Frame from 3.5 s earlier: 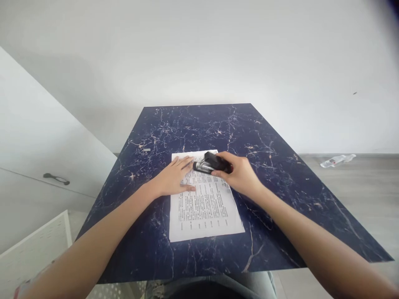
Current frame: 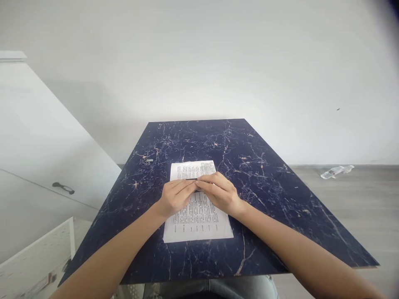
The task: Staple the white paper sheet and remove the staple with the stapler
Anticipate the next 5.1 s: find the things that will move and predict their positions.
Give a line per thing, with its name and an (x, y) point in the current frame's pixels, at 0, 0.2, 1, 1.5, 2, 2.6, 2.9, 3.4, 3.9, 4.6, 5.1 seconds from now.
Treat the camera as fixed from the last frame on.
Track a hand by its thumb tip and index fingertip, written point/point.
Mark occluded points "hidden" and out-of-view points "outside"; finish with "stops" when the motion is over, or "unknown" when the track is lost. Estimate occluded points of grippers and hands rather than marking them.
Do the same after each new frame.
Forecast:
black stapler with orange button: (195, 181) (195, 181) (195, 181) (195, 181) (199, 181) (203, 178) stops
small silver staple strip: (150, 160) (150, 160) (160, 161) (168, 162) (181, 166) (186, 181) stops
small silver staple strip: hidden (199, 183) (244, 157) (224, 156) (240, 151) stops
left hand: (196, 187)/(202, 185) (196, 189)/(203, 185) (148, 164)/(150, 159) (167, 161)/(164, 160) (184, 169)/(181, 168) (188, 182)/(188, 181) (189, 184)/(189, 183) (188, 179)/(187, 177) (189, 183)/(189, 182) stops
right hand: (204, 188)/(196, 183) (207, 188)/(199, 186) (244, 158)/(245, 160) (227, 161)/(224, 157) (202, 188)/(199, 176) (208, 183)/(204, 172) stops

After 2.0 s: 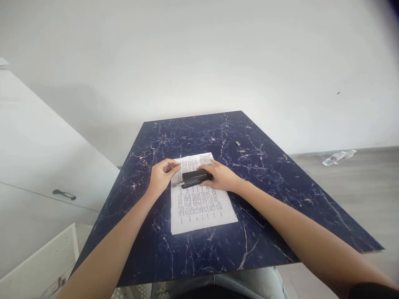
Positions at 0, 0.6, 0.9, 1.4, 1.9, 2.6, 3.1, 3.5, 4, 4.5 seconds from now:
small silver staple strip: (178, 164) (184, 179) (185, 179) (184, 176) (185, 179) (185, 179) (185, 179) hidden hidden hidden
left hand: (182, 167)/(179, 166) (187, 180)/(187, 179) (187, 182)/(187, 180) (186, 177)/(185, 175) (187, 181)/(187, 179) (187, 181)/(187, 180) (187, 181)/(187, 181) (179, 183)/(185, 175) (190, 176)/(194, 170) (187, 172)/(185, 165)
right hand: (202, 185)/(198, 173) (207, 179)/(203, 168) (207, 179)/(203, 168) (207, 179)/(203, 168) (207, 179)/(203, 169) (207, 179)/(203, 169) (208, 179)/(203, 170) (207, 177)/(202, 164) (205, 176)/(201, 170) (200, 174)/(194, 166)

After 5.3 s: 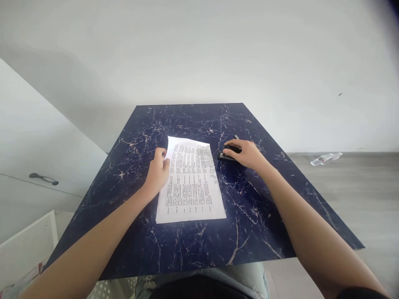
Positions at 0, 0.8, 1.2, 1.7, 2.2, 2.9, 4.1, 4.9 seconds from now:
white printed paper sheets: (190, 179) (192, 179) (194, 180) (197, 181) (198, 179) (197, 178) (200, 182) (204, 184)
black stapler with orange button: (230, 153) (221, 158) (219, 158) (218, 159) (217, 159) (212, 161) (234, 148) (198, 178)
left hand: (168, 160)/(168, 154) (172, 159)/(180, 156) (173, 161)/(181, 158) (176, 162)/(184, 160) (179, 163)/(186, 160) (178, 164)/(185, 161) (197, 188)/(197, 165) (168, 160)/(175, 159)
right hand: (225, 149)/(225, 147) (218, 146)/(229, 160) (219, 146)/(227, 161) (218, 148)/(225, 161) (217, 149)/(224, 163) (211, 154)/(214, 161) (234, 153)/(235, 146) (198, 183)/(192, 176)

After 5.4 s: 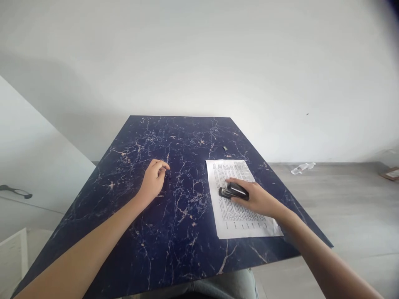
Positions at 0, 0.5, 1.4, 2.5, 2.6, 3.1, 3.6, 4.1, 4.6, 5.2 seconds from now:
white printed paper sheets: (239, 198) (240, 198) (154, 198) (182, 186) stops
black stapler with orange button: (234, 192) (181, 182) (181, 182) (181, 182) (181, 182) (182, 182) (182, 182) (188, 170) (190, 169) (194, 166)
left hand: (163, 169)/(170, 170) (161, 169)/(165, 168) (104, 161)/(106, 159) (159, 165)/(163, 166) (162, 164)/(168, 165) (163, 160)/(170, 164) (154, 156)/(166, 163) (170, 166)/(172, 158) (170, 165)/(173, 164) (168, 165)/(169, 164)
right hand: (234, 201)/(227, 181) (219, 168)/(218, 151) (128, 167)/(135, 149) (184, 157)/(179, 156) (190, 166)/(183, 166) (195, 186)/(185, 178) (189, 187)/(184, 177) (195, 176)/(182, 173) (196, 175)/(181, 172) (204, 170)/(190, 165)

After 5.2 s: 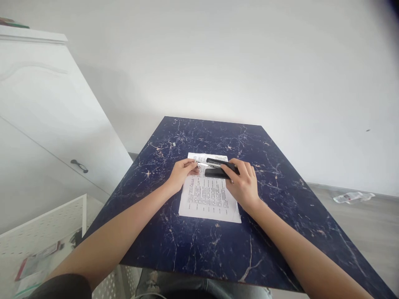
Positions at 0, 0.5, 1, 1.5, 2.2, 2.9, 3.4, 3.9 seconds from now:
black stapler with orange button: (219, 169) (218, 173) (216, 177) stops
small silver staple strip: hidden hidden hidden (211, 183) (247, 160) stops
left hand: (198, 163)/(199, 162) (194, 161)/(193, 159) (210, 184)/(211, 182) (210, 186)/(213, 186) (171, 151)/(174, 150) (175, 156)/(176, 149) (175, 157)/(178, 151) (173, 154)/(177, 151)
right hand: (234, 174)/(220, 167) (218, 179)/(221, 177) (217, 180)/(214, 172) (215, 186)/(214, 187) (251, 164)/(248, 163) stops

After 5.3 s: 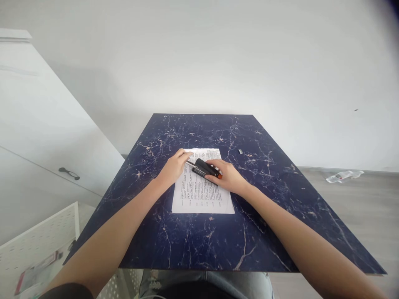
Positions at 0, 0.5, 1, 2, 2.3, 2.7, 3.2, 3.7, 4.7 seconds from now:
left hand: (186, 159)/(195, 155) (196, 169)/(199, 167) (196, 170)/(197, 167) (184, 168)/(193, 166) (186, 167)/(193, 166) (193, 168)/(197, 164) (196, 168)/(199, 164) (184, 160)/(178, 155) (187, 160)/(191, 152)

